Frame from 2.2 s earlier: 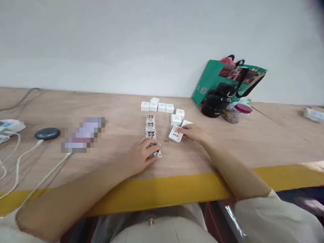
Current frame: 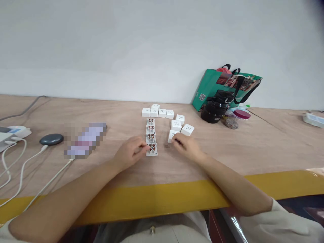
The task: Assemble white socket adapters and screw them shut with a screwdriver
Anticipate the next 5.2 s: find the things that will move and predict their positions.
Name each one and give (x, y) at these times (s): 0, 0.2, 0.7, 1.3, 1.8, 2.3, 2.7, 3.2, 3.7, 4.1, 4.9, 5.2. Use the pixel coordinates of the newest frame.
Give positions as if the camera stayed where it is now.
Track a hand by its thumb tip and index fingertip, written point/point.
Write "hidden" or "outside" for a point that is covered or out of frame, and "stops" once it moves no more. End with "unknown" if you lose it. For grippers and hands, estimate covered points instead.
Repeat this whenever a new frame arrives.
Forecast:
white socket cover: (172, 136) (174, 137) (174, 131) (157, 155) (157, 158) (158, 157) (157, 157) (157, 157) (159, 158) stops
socket base with copper contacts: (152, 149) (152, 149) (155, 156) hidden hidden hidden hidden hidden hidden hidden hidden hidden
screwdriver with purple and red handle: (184, 138) (185, 137) (185, 136) (170, 159) (170, 162) (181, 140) (181, 139) (180, 138) (176, 140) (181, 139) (170, 152) (168, 156)
left hand: (148, 147)/(145, 152) (148, 151)/(148, 140) (152, 163)/(155, 150) (155, 168)/(157, 145) (155, 171)/(157, 148) (155, 168)/(159, 149) (155, 168)/(159, 149) (155, 168)/(159, 149) (156, 168)/(160, 149) (156, 168)/(160, 149) (158, 169)/(162, 150) (158, 169)/(161, 150)
right hand: (173, 141)/(173, 144) (176, 139)/(176, 132) (175, 137)/(176, 128) (160, 165)/(155, 150) (160, 172)/(154, 153) (177, 140)/(172, 140) (177, 139)/(174, 140) (177, 138)/(174, 139) (175, 139)/(172, 140) (176, 141)/(172, 141) (161, 154)/(161, 157) (162, 157)/(161, 160)

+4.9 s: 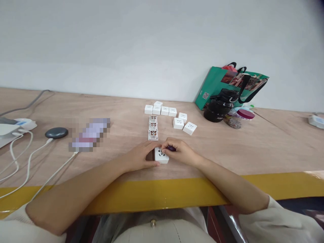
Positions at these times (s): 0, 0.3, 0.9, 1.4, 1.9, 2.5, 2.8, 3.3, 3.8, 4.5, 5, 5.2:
screwdriver with purple and red handle: (172, 148) (170, 153) (181, 138) (172, 141) (171, 145) (166, 139) (165, 139) (166, 140) (163, 140) (164, 139) (165, 138) (166, 141)
left hand: (160, 165)/(164, 147) (160, 165)/(163, 147) (163, 167)/(165, 147) (161, 166)/(166, 148) (161, 165)/(167, 150) (161, 164)/(168, 150) (161, 164)/(168, 151) (161, 164)/(169, 151) (161, 164)/(168, 151) (161, 164)/(168, 152) (160, 166)/(166, 151) (159, 165)/(166, 149)
right hand: (163, 150)/(162, 154) (164, 153)/(163, 156) (180, 122)/(179, 135) (172, 124)/(173, 137) (176, 132)/(166, 144) (167, 134)/(153, 129) (168, 134)/(156, 126) (164, 138)/(157, 130) (168, 135)/(155, 126) (165, 137)/(157, 129) (162, 137)/(160, 129) (164, 144)/(157, 134)

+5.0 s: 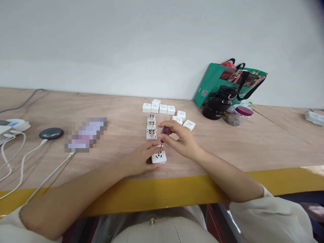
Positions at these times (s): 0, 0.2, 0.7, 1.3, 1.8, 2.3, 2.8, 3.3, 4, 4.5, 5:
white socket cover: (159, 157) (158, 156) (146, 158) (127, 123) stops
white socket cover: (177, 120) (177, 120) (177, 120) (177, 120) (172, 127) (166, 129) (156, 148) (158, 149) (157, 150) stops
socket base with copper contacts: (151, 134) (151, 134) (151, 134) (151, 143) (154, 148) (156, 150) hidden hidden hidden hidden hidden
screwdriver with purple and red handle: (164, 137) (164, 140) (173, 125) hidden hidden (179, 126) (163, 145) (166, 138) (170, 130) (165, 145) (165, 145)
left hand: (158, 165)/(165, 150) (158, 164)/(165, 148) (144, 164)/(154, 152) (126, 128)/(129, 121) (153, 155)/(158, 142) (156, 158)/(157, 137) (155, 162)/(155, 134) (156, 158)/(159, 142) stops
right hand: (160, 137)/(158, 128) (162, 143)/(155, 134) (167, 124)/(163, 122) (156, 148)/(152, 140) (175, 131)/(173, 126) (168, 132)/(169, 126) (158, 156)/(152, 143) (163, 127)/(162, 127) (161, 131)/(160, 134) (158, 147)/(157, 150) (158, 149)/(156, 152)

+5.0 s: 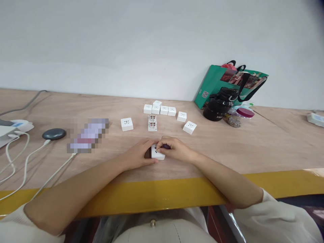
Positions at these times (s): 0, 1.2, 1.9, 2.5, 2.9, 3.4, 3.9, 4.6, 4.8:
screwdriver with purple and red handle: (167, 146) (176, 137) (170, 144) (165, 140) (165, 144) (164, 140) stops
left hand: (158, 161)/(161, 145) (159, 165)/(164, 148) (162, 167)/(167, 148) (161, 162)/(168, 150) stops
right hand: (160, 150)/(157, 153) (180, 122)/(178, 131) (174, 134)/(161, 142) (168, 132)/(152, 129) (167, 140)/(150, 133) (165, 135)/(155, 125) (166, 138)/(153, 129) (166, 136)/(153, 125) (164, 138)/(157, 130)

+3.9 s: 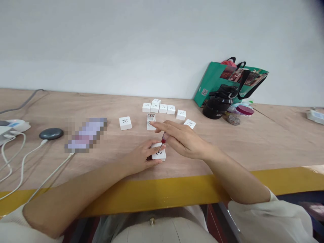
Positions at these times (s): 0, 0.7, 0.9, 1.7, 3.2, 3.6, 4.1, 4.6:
white socket cover: (159, 153) (159, 152) (159, 153) (158, 153) (125, 127) stops
white socket cover: (190, 124) (190, 124) (190, 124) (190, 124) (190, 124) (187, 125) (173, 129) (168, 125)
socket base with copper contacts: (150, 126) (150, 126) (150, 126) (150, 126) (150, 126) (150, 126) (154, 134) (157, 142)
screwdriver with purple and red handle: (164, 140) (163, 138) (164, 137) (162, 138) (189, 128) (190, 124) (185, 123) (179, 123)
left hand: (161, 160)/(166, 148) (160, 160)/(166, 148) (160, 160)/(166, 149) (159, 160)/(165, 148) (125, 131)/(130, 123) (151, 140)/(151, 128) (153, 150)/(156, 143) (152, 150)/(152, 150)
right hand: (165, 137)/(150, 127) (165, 135)/(151, 124) (162, 136)/(155, 129) (163, 137)/(151, 122) (184, 115)/(182, 114) (185, 127)/(185, 121) (172, 132)/(169, 123) (169, 130)/(167, 121)

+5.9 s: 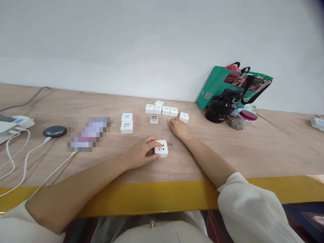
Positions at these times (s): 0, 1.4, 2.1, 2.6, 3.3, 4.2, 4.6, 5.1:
screwdriver with purple and red handle: hidden hidden (210, 153) (178, 148) (164, 135) (167, 131) stops
left hand: (159, 155)/(162, 148) (158, 156)/(159, 142) (157, 158)/(159, 143) (171, 173)/(173, 156) (158, 146)/(162, 148) (163, 160)/(164, 142) stops
right hand: (170, 123)/(169, 125) (161, 147)/(160, 150) (170, 153)/(164, 154) (184, 120)/(176, 117) (170, 129)/(163, 118) (169, 126)/(164, 120) (169, 125)/(164, 120) (170, 125)/(166, 119)

